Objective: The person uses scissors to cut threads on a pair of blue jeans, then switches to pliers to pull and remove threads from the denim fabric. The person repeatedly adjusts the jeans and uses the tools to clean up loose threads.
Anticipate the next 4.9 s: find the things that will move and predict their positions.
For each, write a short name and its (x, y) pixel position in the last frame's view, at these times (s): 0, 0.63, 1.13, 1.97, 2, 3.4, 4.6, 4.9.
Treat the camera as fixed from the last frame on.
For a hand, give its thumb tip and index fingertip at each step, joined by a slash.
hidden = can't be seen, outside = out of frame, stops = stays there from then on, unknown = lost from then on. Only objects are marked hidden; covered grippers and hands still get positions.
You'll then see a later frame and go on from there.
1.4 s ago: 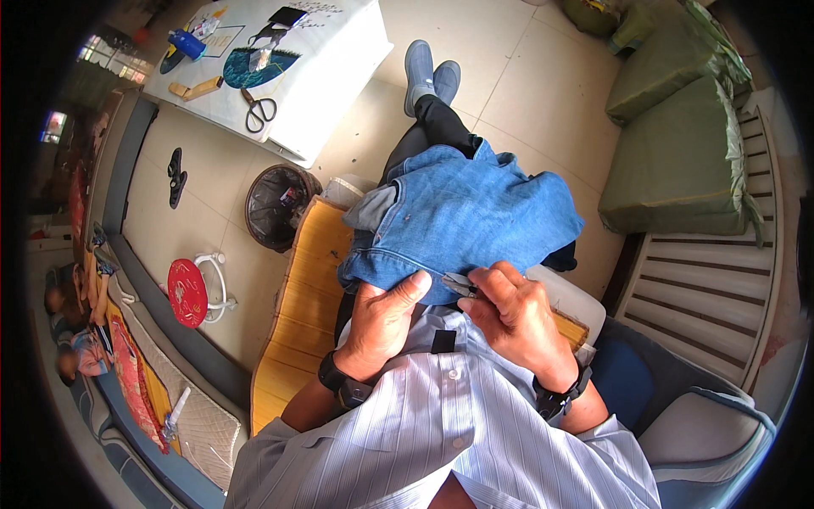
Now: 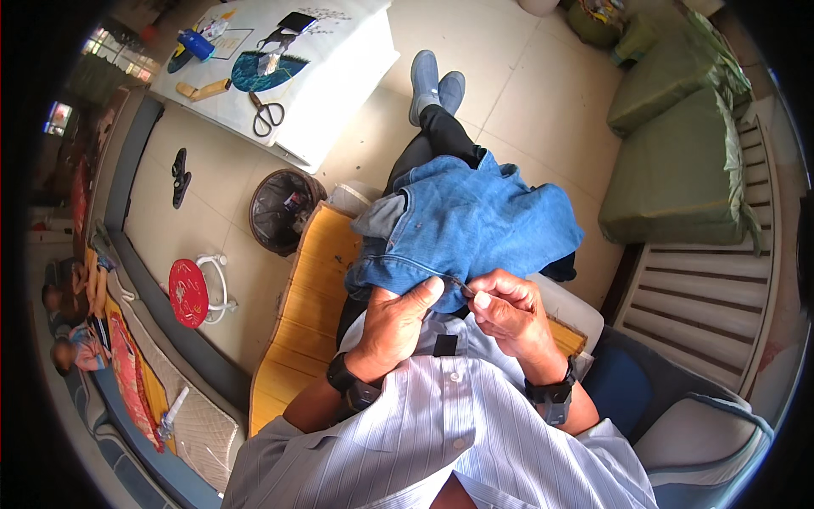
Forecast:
small metal thread snips: (469, 293) (481, 292) (469, 288) (467, 285) (467, 285) (466, 283) (473, 288) (492, 276)
right hand: (479, 297)/(468, 294) (475, 305)/(480, 291) (474, 305)/(481, 286) (472, 299)/(479, 282) (472, 299)/(478, 282) (472, 296)/(476, 281) (468, 307)/(477, 286) (470, 292)/(489, 273)

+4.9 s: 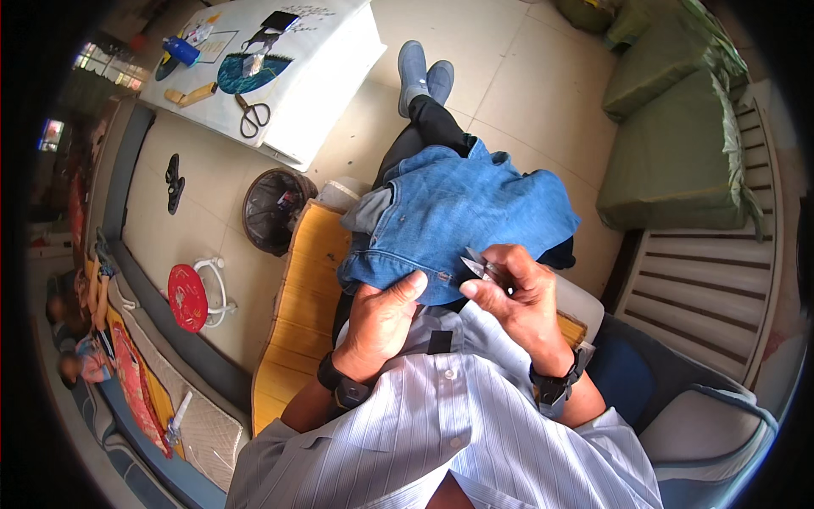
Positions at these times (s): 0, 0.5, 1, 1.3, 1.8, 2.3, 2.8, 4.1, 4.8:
blue denim jeans: (455, 220) (455, 220) (455, 218) (454, 216) (455, 217) (456, 218) (449, 218) (443, 240) (459, 262)
small metal thread snips: (485, 270) (485, 261) (466, 266) (468, 264) (470, 267) (501, 239) (482, 276) (518, 278) (481, 299)
left hand: (418, 275)/(420, 241) (422, 280)/(419, 243) (423, 281)/(418, 244) (423, 281)/(418, 244) (424, 280)/(419, 243) (422, 278)/(415, 241) (432, 278)/(437, 253) (340, 268)/(362, 234) (397, 332)/(411, 285)
right hand: (462, 287)/(481, 267) (469, 272)/(470, 256) (448, 277)/(456, 258) (451, 277)/(460, 257) (451, 284)/(455, 257) (482, 264)/(484, 243) (460, 290)/(467, 265) (504, 309)/(510, 286) (467, 325)/(466, 306)

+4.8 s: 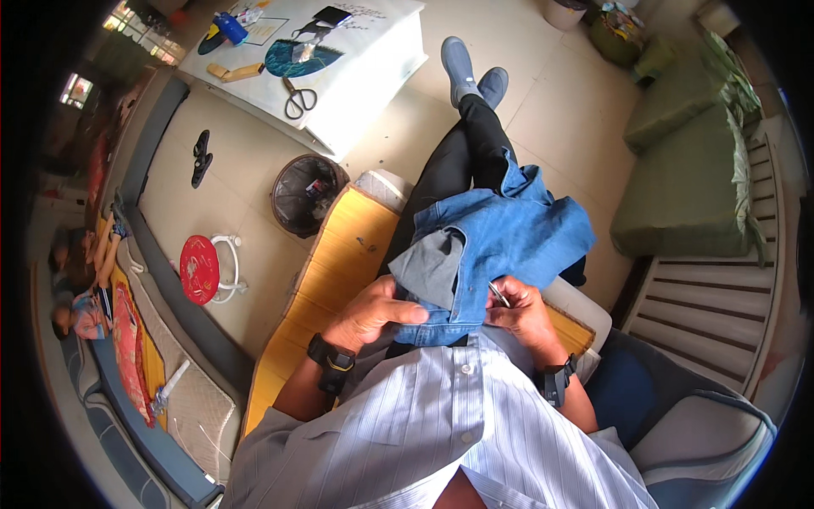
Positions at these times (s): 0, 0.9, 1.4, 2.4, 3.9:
blue denim jeans: (486, 255) (502, 246) (503, 235) (507, 226) (515, 216)
small metal thread snips: (500, 295) (506, 299) (537, 277) (498, 275) (524, 244)
left hand: (425, 308)/(439, 271) (454, 302)/(453, 268) (463, 278)/(463, 230) (474, 269)/(476, 227) (489, 293)/(496, 267)
right hand: (485, 319)/(486, 300) (490, 312)/(493, 297) (539, 284)/(535, 276) (497, 295)/(510, 269) (508, 258)/(511, 244)

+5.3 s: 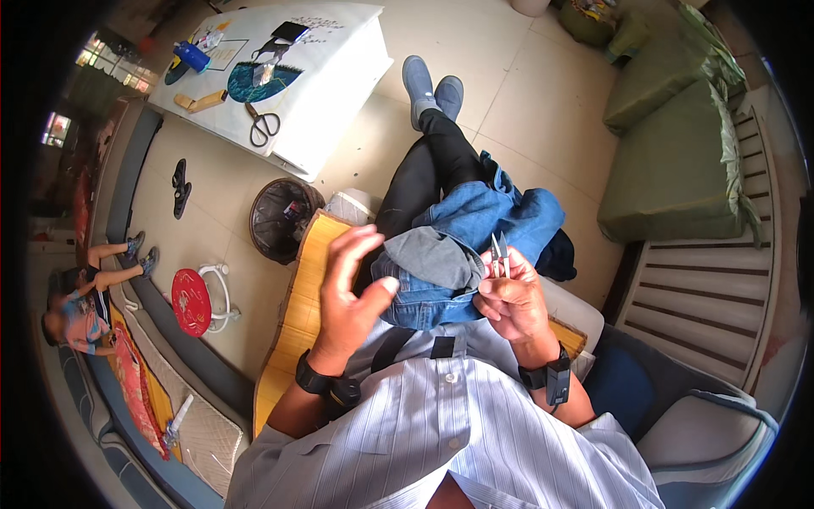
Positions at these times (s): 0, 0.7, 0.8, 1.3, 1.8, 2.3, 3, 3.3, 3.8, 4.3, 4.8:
blue denim jeans: (467, 246) (491, 240) (493, 236) (511, 220) (479, 236) (479, 241) (489, 240) (483, 240) (493, 237) (489, 245) (489, 245)
small metal thread snips: (500, 257) (514, 239) (516, 233) (449, 234) (443, 267) (451, 281) (465, 251) (471, 255) (477, 270) (475, 293) (490, 283)
left hand: (389, 279)/(379, 239) (457, 325)/(456, 308) (461, 329)/(457, 315) (439, 310)/(427, 263) (398, 292)/(403, 284) (401, 295)/(401, 289) (405, 298)/(392, 298) (380, 292)/(376, 287) (438, 287)/(442, 271) (433, 269)/(434, 268) (435, 274)/(433, 278)
right hand: (483, 288)/(491, 263) (514, 269)/(501, 244) (518, 263)/(503, 239) (465, 276)/(432, 240) (432, 298)/(423, 271) (439, 297)/(438, 273) (452, 285)/(450, 256) (465, 290)/(457, 254) (463, 311)/(465, 277) (451, 323)/(458, 285) (474, 315)/(471, 282)

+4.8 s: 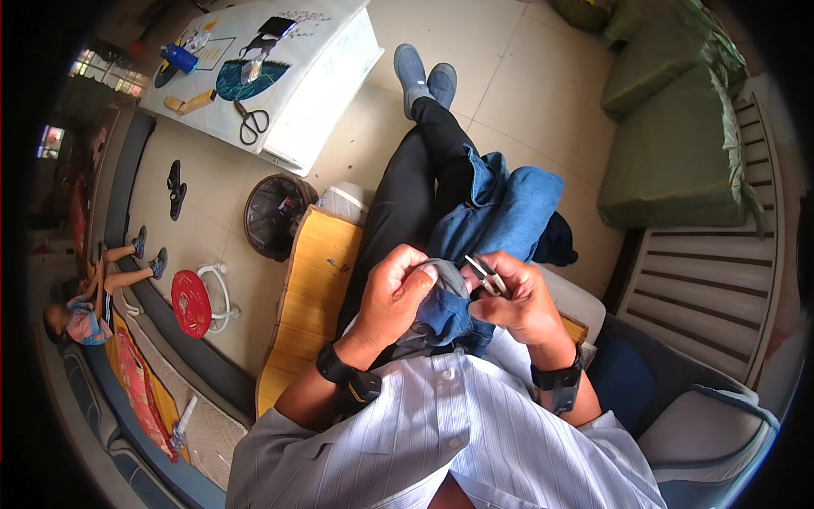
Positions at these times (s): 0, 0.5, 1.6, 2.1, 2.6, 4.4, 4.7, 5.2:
small metal thread snips: (487, 277) (476, 252) (470, 277) (469, 275) (474, 300) (461, 301) (459, 305) (467, 304)
left hand: (430, 269)/(428, 273) (441, 317)/(441, 289) (427, 298)/(421, 289) (437, 312)/(432, 298) (435, 304)/(429, 290) (432, 305)/(427, 292) (440, 307)/(440, 297) (446, 300)/(447, 298)
right hand: (471, 311)/(467, 277) (467, 289)/(461, 258) (458, 317)/(451, 268) (451, 315)/(450, 264) (494, 304)/(478, 313) (470, 299)/(469, 315) (470, 299)/(465, 317) (480, 301)/(472, 316)

